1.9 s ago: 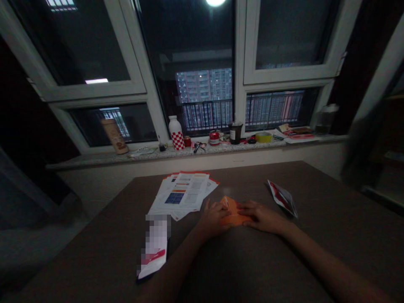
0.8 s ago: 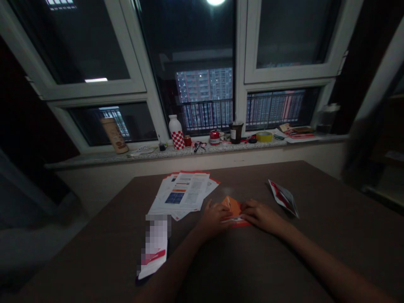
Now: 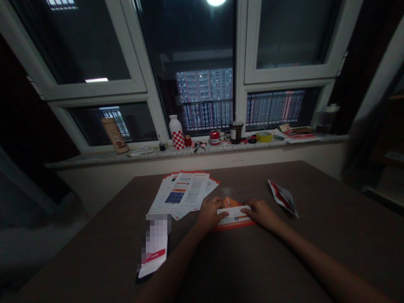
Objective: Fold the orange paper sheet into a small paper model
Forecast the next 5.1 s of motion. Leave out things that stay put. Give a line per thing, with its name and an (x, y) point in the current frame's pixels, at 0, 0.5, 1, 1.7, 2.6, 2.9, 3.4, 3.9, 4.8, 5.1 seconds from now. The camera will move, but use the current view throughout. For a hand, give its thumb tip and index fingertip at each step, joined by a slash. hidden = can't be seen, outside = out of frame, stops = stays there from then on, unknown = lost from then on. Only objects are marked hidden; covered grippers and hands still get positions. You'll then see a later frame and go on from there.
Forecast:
orange and white folded paper: (234, 215) (234, 214) (233, 214) (233, 214) (231, 215) (232, 214) (239, 218) stops
left hand: (228, 213)/(227, 211) (228, 213)/(230, 207) (231, 214)/(230, 214) (230, 216)/(229, 212) (223, 217)/(229, 211) (222, 220)/(228, 211) (238, 229)/(238, 218) (244, 231)/(240, 211) stops
right hand: (243, 208)/(243, 210) (243, 210)/(243, 207) (238, 212)/(241, 207) (235, 214)/(241, 208) (240, 214)/(242, 205) (247, 212)/(245, 203) (249, 205)/(249, 205) (244, 209)/(240, 207) (242, 202)/(238, 197) (243, 203)/(239, 195)

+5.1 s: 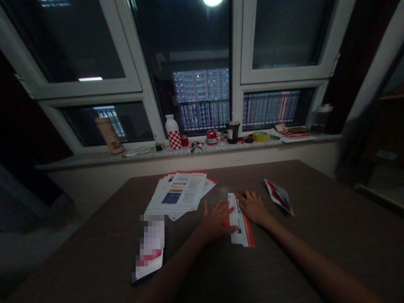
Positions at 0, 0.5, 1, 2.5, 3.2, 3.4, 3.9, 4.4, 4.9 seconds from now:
left hand: (239, 230)/(235, 208) (238, 227)/(234, 206) (232, 219)/(233, 206) (232, 222)/(233, 206) unknown
right hand: (239, 202)/(235, 195) (238, 202)/(234, 196) (236, 208)/(233, 198) (238, 225)/(235, 201) (243, 242)/(236, 203) (243, 244)/(236, 203) (239, 233)/(236, 204) (245, 244)/(236, 205) (240, 215)/(236, 212)

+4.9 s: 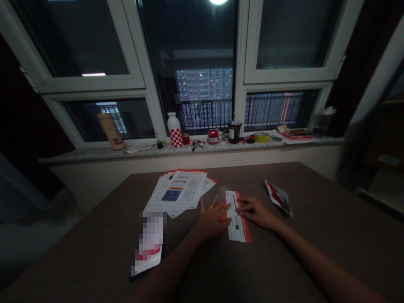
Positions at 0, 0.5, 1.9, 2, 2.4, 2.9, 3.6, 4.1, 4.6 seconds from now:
left hand: (232, 220)/(232, 205) (231, 221)/(232, 207) (232, 221)/(232, 209) (232, 221)/(232, 208) (232, 219)/(232, 207) (231, 217)/(232, 206) (229, 213)/(229, 202) (229, 215)/(230, 206) (227, 212)/(229, 204)
right hand: (239, 214)/(236, 212) (238, 208)/(236, 206) (237, 203)/(234, 195) (237, 203)/(234, 195) (236, 210)/(234, 200) (236, 216)/(234, 200) (234, 218)/(232, 202) (235, 217)/(234, 201) (236, 226)/(233, 201)

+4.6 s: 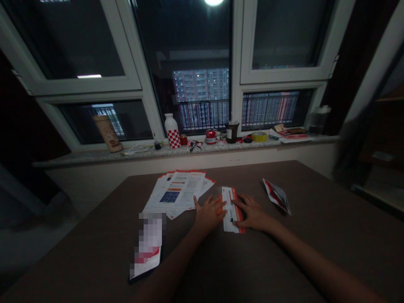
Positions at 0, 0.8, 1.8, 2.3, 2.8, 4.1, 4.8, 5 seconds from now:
orange and white folded paper: (230, 210) (229, 209) (230, 205) (233, 201) (240, 188) (229, 200) (229, 204) (230, 205)
left hand: (226, 211)/(227, 203) (224, 212)/(223, 199) (225, 214)/(225, 197) (227, 214)/(227, 198) (223, 206)/(220, 190) (226, 208)/(226, 210) (222, 206)/(219, 208) (222, 206)/(220, 208)
right hand: (235, 226)/(232, 201) (234, 229)/(232, 201) (237, 212)/(236, 196) (241, 204)/(239, 187) (249, 195)/(244, 186) (239, 207)/(237, 209) (243, 205)/(243, 208) (244, 205)/(242, 207)

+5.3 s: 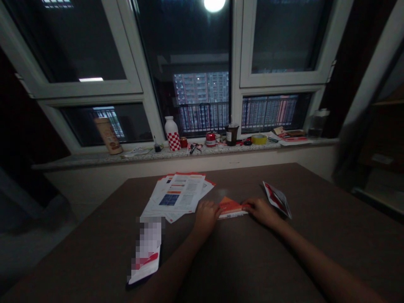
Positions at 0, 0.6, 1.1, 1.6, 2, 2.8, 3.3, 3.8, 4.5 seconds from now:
left hand: (222, 209)/(220, 211) (222, 214)/(229, 209) (227, 216)/(231, 214) (226, 214)/(226, 216) (227, 219)/(229, 209) stops
right hand: (243, 207)/(242, 209) (243, 206)/(240, 207) (244, 207)/(237, 211) (238, 215)/(230, 211) stops

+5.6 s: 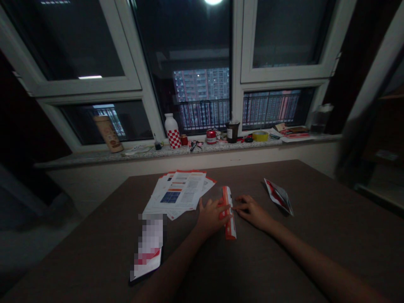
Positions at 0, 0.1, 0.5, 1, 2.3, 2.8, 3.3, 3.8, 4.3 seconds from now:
right hand: (238, 212)/(232, 209) (238, 211)/(232, 209) (237, 209)/(230, 205) (238, 208)/(233, 206) (237, 208)/(231, 203) (236, 208)/(231, 204) (236, 211)/(232, 209) (235, 210)/(231, 207) (235, 205)/(231, 200)

